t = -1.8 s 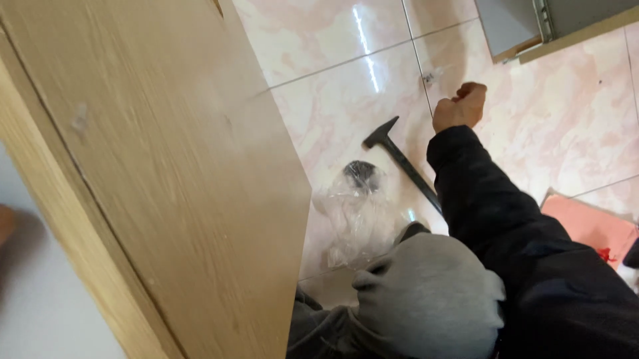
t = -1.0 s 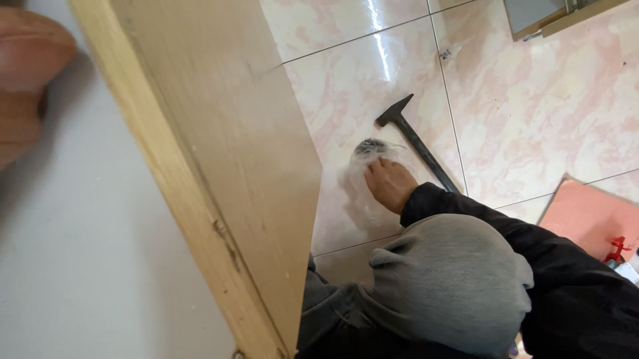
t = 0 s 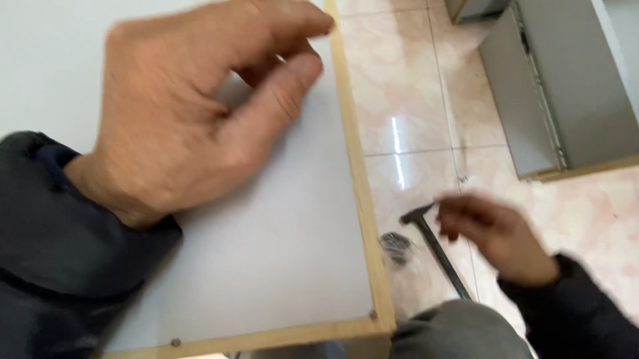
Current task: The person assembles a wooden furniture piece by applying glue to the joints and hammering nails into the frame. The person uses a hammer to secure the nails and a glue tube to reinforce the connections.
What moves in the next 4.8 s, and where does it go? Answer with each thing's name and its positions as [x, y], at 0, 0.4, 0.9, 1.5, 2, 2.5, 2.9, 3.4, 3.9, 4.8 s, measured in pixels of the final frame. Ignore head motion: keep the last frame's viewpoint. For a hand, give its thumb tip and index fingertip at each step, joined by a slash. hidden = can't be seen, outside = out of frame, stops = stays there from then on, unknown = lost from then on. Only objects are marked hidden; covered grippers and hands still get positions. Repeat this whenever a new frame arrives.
hammer with dark handle: [435, 249] [435, 249] [435, 249] [435, 249] [429, 239] [429, 237] [429, 239] [429, 236] [499, 141] [461, 8]
small metal nail: hidden [420, 127] [376, 143] outside [302, 21] [318, 31] [320, 32] [323, 32] [315, 28] [316, 24]
left hand: [310, 55]/[325, 25] [281, 71]/[303, 42] [368, 167]/[388, 128] [253, 22]/[273, 0] outside [315, 20]/[327, 13] [316, 17]/[331, 10] [316, 20]/[330, 7] [303, 14]/[318, 12] [305, 29]/[325, 21]
right hand: [445, 222]/[436, 204] [436, 143]/[455, 107] [409, 128]/[427, 109] [417, 189]/[423, 155] [430, 265]/[442, 255] [436, 260]/[443, 257] [434, 263]/[442, 261] [435, 265]/[442, 258] [499, 192]/[527, 162] [505, 96]/[530, 17]

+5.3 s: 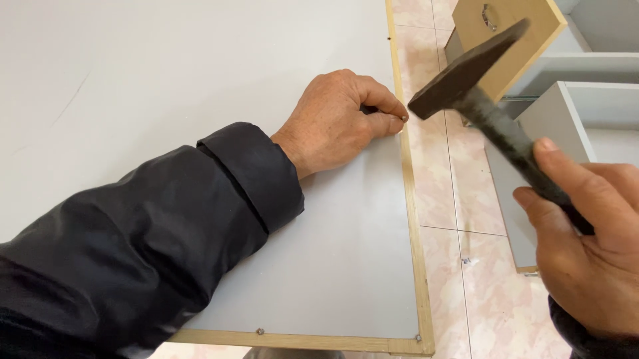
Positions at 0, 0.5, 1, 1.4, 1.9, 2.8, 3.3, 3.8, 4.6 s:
hammer with dark handle: [502, 130] [486, 137] [486, 137] [494, 111] [476, 107] [476, 127] [483, 119] [461, 140] [508, 120]
left hand: [395, 124]/[407, 121] [395, 125]/[405, 122] [395, 125]/[406, 119] [384, 98]/[414, 94] [386, 98]/[407, 102] [387, 101]/[402, 106] [386, 102]/[402, 106] [387, 103]/[406, 107] [388, 97]/[404, 104]
right hand: [525, 189]/[541, 150] [522, 191]/[537, 152] [529, 190]/[543, 147] [534, 179]/[546, 129] [536, 169]/[537, 119] [523, 183]/[536, 135] [514, 184]/[519, 143] [515, 191]/[521, 144] [526, 193]/[550, 138]

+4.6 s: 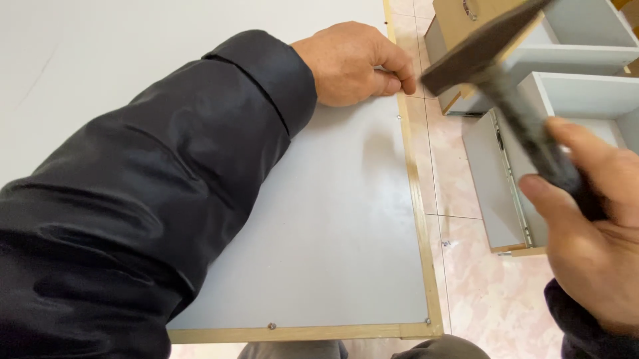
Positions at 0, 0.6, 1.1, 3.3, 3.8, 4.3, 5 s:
hammer with dark handle: [514, 110] [421, 263] [410, 285] hidden hidden hidden [230, 344]
left hand: [394, 85]/[408, 93] [414, 117]/[423, 93] [391, 182]/[379, 146] outside outside outside outside
right hand: [528, 181]/[553, 127] [438, 298]/[438, 281] [418, 307]/[422, 299] unknown

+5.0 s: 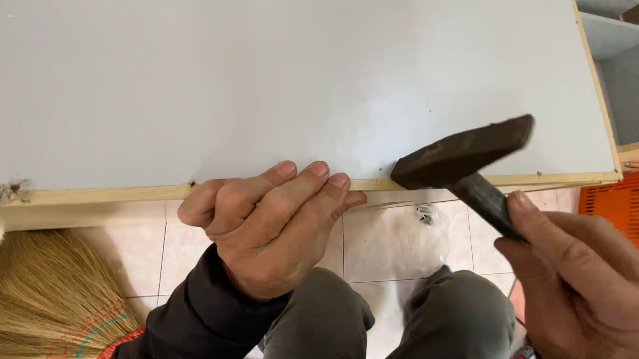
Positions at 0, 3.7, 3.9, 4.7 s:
hammer with dark handle: [484, 197] [377, 251] stops
left hand: [360, 186]/[345, 188] [381, 194]/[367, 191] [373, 191]/[358, 190] [368, 190]/[353, 191]

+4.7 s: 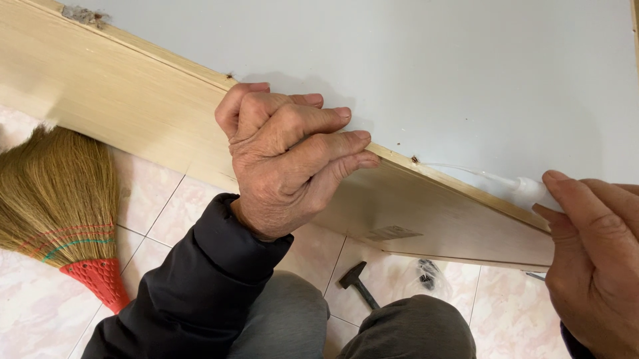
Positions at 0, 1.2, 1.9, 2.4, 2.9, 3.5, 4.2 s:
right hand: [562, 196]/[552, 179] [562, 192]/[555, 176] [562, 189]/[552, 174] [564, 187]/[553, 174] [574, 191]/[556, 173] [577, 192]/[555, 173] [572, 194]/[559, 172]

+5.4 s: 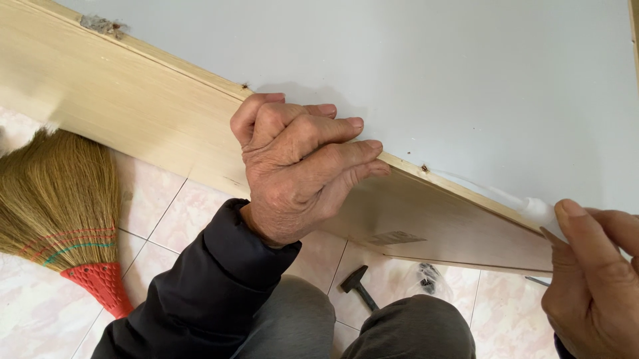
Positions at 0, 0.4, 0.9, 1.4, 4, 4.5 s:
small white glue bottle with thin nozzle: [542, 213] [530, 219] [523, 226] [526, 224] [469, 322] [483, 318]
right hand: [571, 220]/[567, 208] [561, 220]/[555, 218] [564, 226]/[550, 224] [581, 232]/[558, 224] [459, 317]/[473, 321] [432, 301]/[432, 297]

